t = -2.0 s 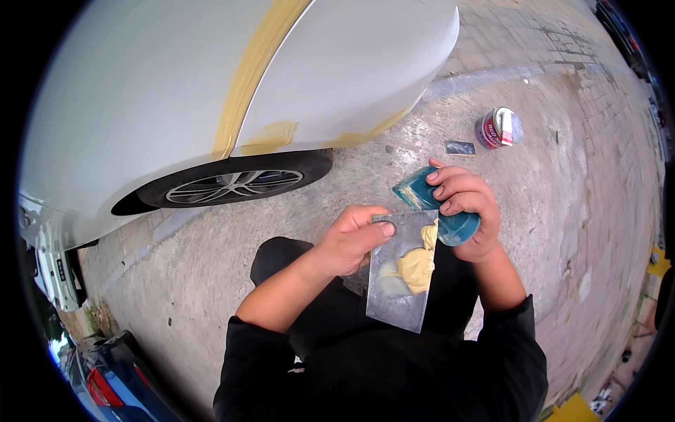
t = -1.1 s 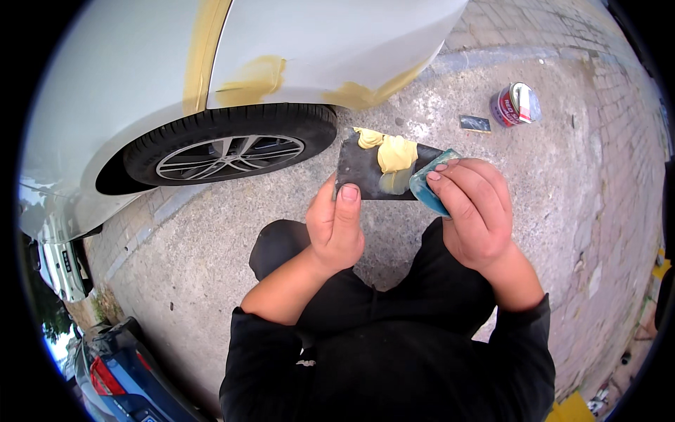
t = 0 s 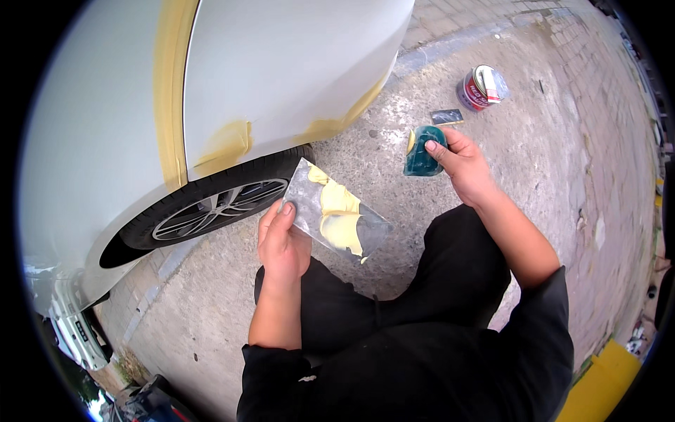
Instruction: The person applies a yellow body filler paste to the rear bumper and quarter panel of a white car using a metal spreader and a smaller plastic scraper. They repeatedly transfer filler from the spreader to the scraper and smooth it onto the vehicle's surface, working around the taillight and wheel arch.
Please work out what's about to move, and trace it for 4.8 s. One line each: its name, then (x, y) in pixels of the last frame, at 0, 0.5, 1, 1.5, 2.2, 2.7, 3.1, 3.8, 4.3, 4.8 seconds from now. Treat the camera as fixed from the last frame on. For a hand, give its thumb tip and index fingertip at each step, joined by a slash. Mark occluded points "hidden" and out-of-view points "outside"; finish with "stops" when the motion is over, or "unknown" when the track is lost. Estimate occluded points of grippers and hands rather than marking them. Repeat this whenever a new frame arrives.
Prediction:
metal spreader with yellow filler: (335, 212) (378, 203) (322, 244) (291, 251) (287, 241) (294, 238) (291, 237) (293, 239) (299, 235) (292, 238)
teal plastic scraper: (425, 151) (449, 122) (397, 108) (383, 98) (396, 88) (390, 99) (356, 117) (364, 106) (363, 119) (387, 113)
left hand: (283, 207)/(302, 188) (325, 177)/(355, 167) (297, 223)/(317, 214) (271, 234)/(289, 225) (268, 223)/(286, 216) (274, 220)/(292, 211) (274, 221)/(291, 213) (273, 222)/(291, 213) (278, 217)/(296, 210) (271, 221)/(288, 212)
right hand: (428, 144)/(421, 138) (448, 113)/(442, 107) (395, 108)/(397, 98) (381, 100)/(383, 91) (390, 93)/(394, 84) (384, 101)/(387, 91) (357, 121)/(360, 109) (364, 112)/(367, 100) (360, 124)/(365, 114) (383, 113)/(386, 104)

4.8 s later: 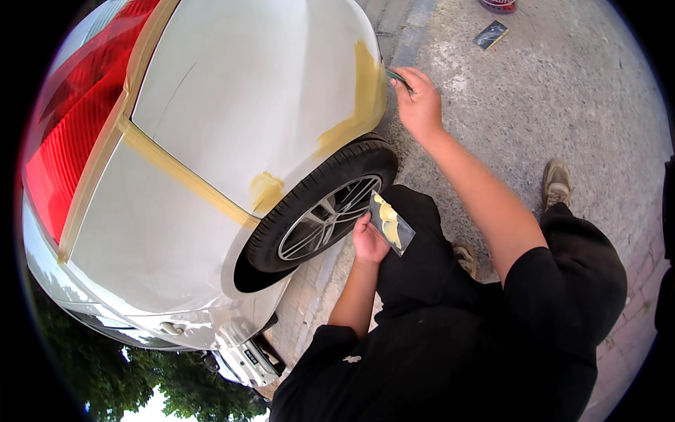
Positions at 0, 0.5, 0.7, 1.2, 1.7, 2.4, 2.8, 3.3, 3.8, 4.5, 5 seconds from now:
metal spreader with yellow filler: (391, 223) (392, 221) (396, 220) (346, 195) (317, 198) (306, 218) (354, 234) (358, 230) (361, 230) (359, 236) (353, 238)
teal plastic scraper: (399, 79) (375, 130) (398, 103) (397, 89) (328, 204) (370, 146) (367, 127) (375, 124) (379, 138) (356, 159) (329, 158)
left hand: (367, 215)/(380, 202) (369, 213)/(382, 200) (371, 211)/(385, 199) (315, 221)/(323, 197) (306, 236)/(300, 207) (285, 251)/(286, 228) (331, 250)/(339, 238) (333, 245)/(341, 233) (335, 243)/(343, 232) (334, 251)/(344, 240) (330, 254)/(339, 242)
right hand: (394, 82)/(392, 72) (379, 133)/(374, 123) (394, 108)/(391, 98) (394, 91)/(391, 77) (352, 204)/(332, 191) (366, 150)/(359, 140) (362, 129)/(362, 118) (369, 124)/(368, 118) (375, 132)/(374, 130) (358, 155)/(359, 149) (327, 158)/(331, 148)

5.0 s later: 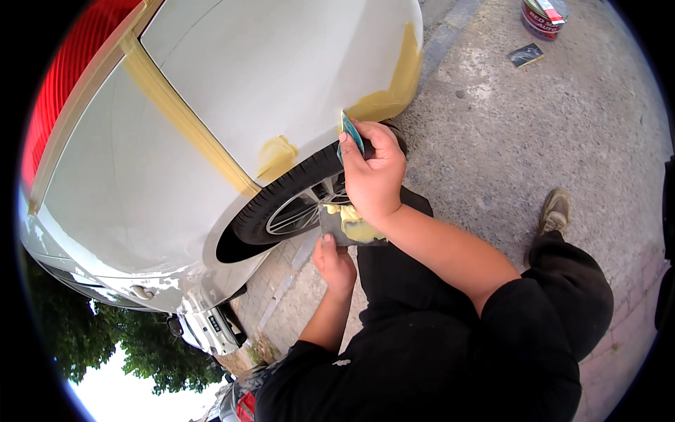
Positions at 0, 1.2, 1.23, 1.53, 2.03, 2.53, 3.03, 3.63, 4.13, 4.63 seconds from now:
metal spreader with yellow filler: (352, 226) (363, 223) (363, 223) (369, 220) (372, 219) (369, 221) (369, 218) (371, 216) (361, 221) (365, 224)
teal plastic scraper: (350, 136) (394, 115) (400, 116) (395, 119) (387, 122) (382, 120) (410, 122) (409, 131) (407, 133) (395, 135)
left hand: (325, 238)/(337, 227) (332, 234)/(342, 218) (332, 233)/(343, 218) (336, 229)/(348, 215) (339, 229)/(350, 214) (337, 231)/(348, 218) (336, 228)/(348, 214) (338, 223)/(351, 212) (330, 230)/(341, 218) (332, 233)/(344, 222)
right hand: (348, 136)/(354, 126) (393, 114)/(395, 108) (398, 113)/(400, 107) (392, 123)/(394, 113) (387, 118)/(389, 109) (380, 114)/(381, 104) (409, 113)/(407, 108) (409, 126)/(407, 120) (410, 129)/(414, 125) (393, 137)/(400, 124)

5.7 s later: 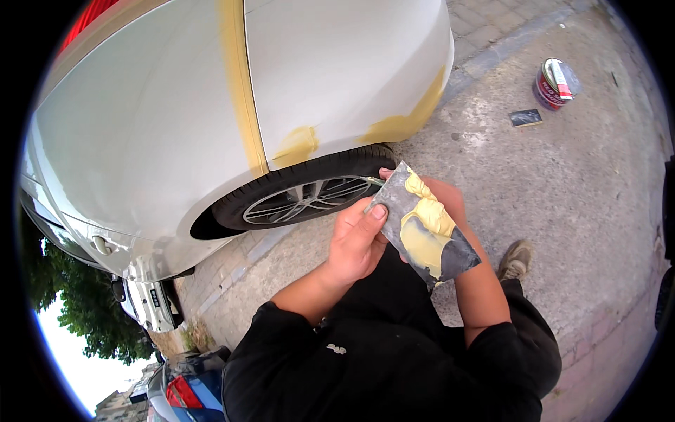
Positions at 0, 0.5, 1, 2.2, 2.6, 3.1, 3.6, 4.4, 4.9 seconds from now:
metal spreader with yellow filler: (423, 224) (426, 203) (426, 213) (428, 199) (419, 201) (375, 164) (353, 157) (363, 158) (356, 160)
teal plastic scraper: (373, 180) (433, 165) (431, 161) (424, 156) (433, 166) (513, 143) (482, 175) (484, 136) (494, 132)
left hand: (370, 209)/(400, 200) (374, 190)/(401, 179) (380, 192)/(407, 181) (383, 176)/(407, 168) (369, 183)/(396, 170) (323, 201)/(339, 160) (308, 204)/(316, 160) (305, 192)/(323, 153) (300, 193)/(317, 153)
right hand: (397, 209)/(394, 179) (423, 184)/(426, 148) (425, 175)/(426, 143) (420, 200)/(423, 151) (418, 202)/(425, 148) (520, 157)/(524, 127) (483, 179)/(486, 156) (500, 136)/(491, 109) (503, 139)/(504, 109)

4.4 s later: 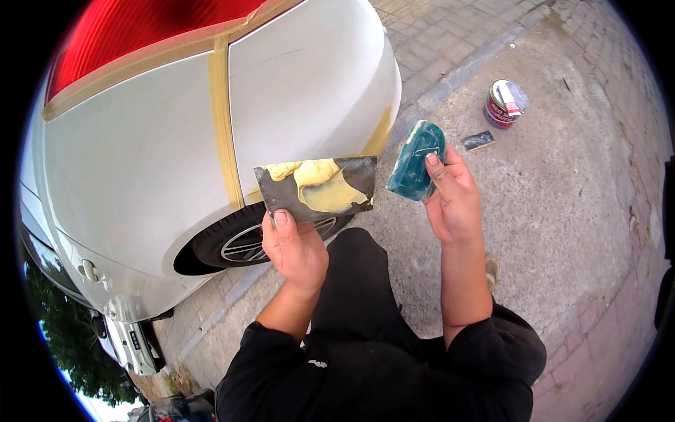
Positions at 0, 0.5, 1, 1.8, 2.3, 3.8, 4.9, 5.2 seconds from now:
metal spreader with yellow filler: (317, 189) (312, 190) (335, 208) (323, 206) (278, 193) (261, 233) (275, 224) (276, 224)
teal plastic scraper: (417, 160) (426, 156) (435, 155) (354, 200) (355, 203) (388, 141) (393, 145) (367, 166)
left hand: (273, 217)/(286, 187) (270, 218)/(281, 187) (298, 214)/(314, 206) (295, 227)/(304, 207) (250, 219)/(259, 197) (226, 255)/(231, 223) (237, 243)/(249, 209) (239, 243)/(251, 210)
right hand: (430, 158)/(422, 137) (433, 159)/(434, 135) (447, 154)/(443, 138) (376, 216)/(364, 196) (373, 200)/(367, 190) (387, 151)/(390, 140) (390, 153)/(392, 139) (375, 175)/(373, 161)

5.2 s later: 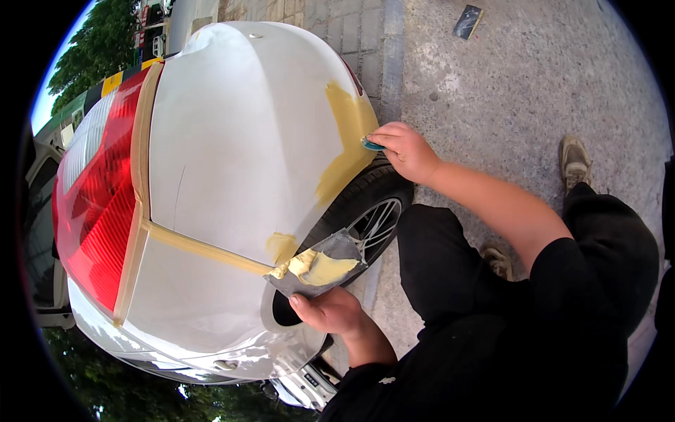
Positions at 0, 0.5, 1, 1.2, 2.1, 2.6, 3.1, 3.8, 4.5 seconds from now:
metal spreader with yellow filler: (315, 267) (314, 268) (317, 266) (318, 267) (322, 268) (325, 268) (323, 271) (312, 224) (323, 224)
teal plastic scraper: (372, 145) (373, 139) (390, 110) (395, 127) (397, 128) (391, 134) (386, 140) (359, 151) (331, 193)
right hand: (387, 146)/(372, 137) (385, 141)/(373, 132) (389, 111)/(387, 103) (391, 125)/(388, 119) (397, 131)/(391, 120) (392, 136)/(389, 131) (390, 144)/(386, 129) (367, 153)/(354, 137) (357, 200)/(330, 186)

